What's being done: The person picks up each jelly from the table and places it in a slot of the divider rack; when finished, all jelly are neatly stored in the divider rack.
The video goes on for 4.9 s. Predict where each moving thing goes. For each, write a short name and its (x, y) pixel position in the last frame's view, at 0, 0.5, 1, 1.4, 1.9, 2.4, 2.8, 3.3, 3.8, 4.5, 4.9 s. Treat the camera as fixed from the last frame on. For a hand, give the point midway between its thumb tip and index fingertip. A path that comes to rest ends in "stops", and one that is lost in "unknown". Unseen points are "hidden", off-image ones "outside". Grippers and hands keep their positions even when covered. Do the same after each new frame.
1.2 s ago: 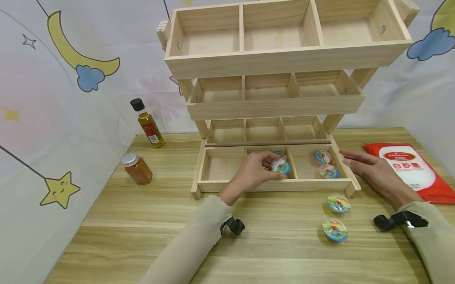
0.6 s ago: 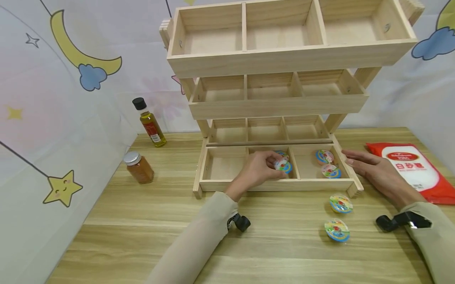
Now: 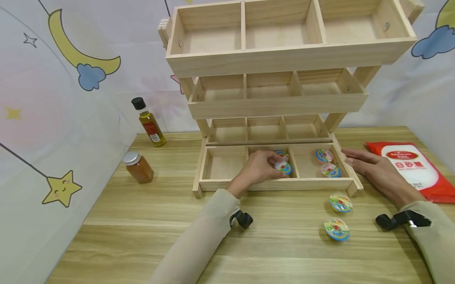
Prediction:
left hand: (279, 168) (280, 169) (279, 170) (279, 170) (276, 164) (299, 170) (317, 189) (333, 219) (334, 229) (334, 231) (329, 225)

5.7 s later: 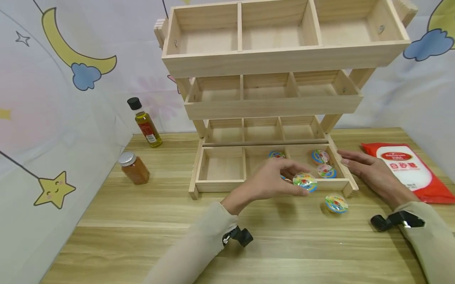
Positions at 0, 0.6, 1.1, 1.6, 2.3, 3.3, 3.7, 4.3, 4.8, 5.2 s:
yellow jelly cup: (305, 182) (274, 163) (255, 154) (240, 150) (232, 152) (234, 159) stops
left hand: (303, 183) (273, 164) (254, 154) (239, 149) (230, 152) (233, 158) (232, 156) (244, 153) (299, 176) (325, 188)

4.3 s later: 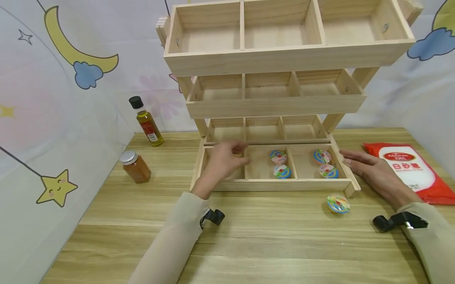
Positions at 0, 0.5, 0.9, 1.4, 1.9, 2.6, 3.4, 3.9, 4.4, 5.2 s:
yellow jelly cup: (338, 204) (338, 204) (338, 204) (339, 204) (338, 203) (339, 203) (338, 202) (326, 191) (305, 181) (265, 166)
left hand: (245, 153) (301, 176) (327, 188) (336, 200) (336, 205) (337, 203) (336, 202) (322, 191) (302, 181) (263, 166)

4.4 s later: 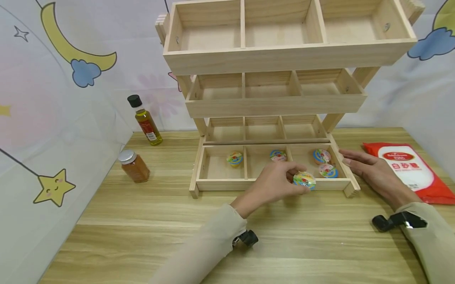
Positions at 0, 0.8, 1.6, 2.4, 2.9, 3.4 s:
yellow jelly cup: (304, 181) (264, 166) (231, 159) (235, 169) stops
left hand: (302, 181) (263, 166) (229, 158) (232, 168) stops

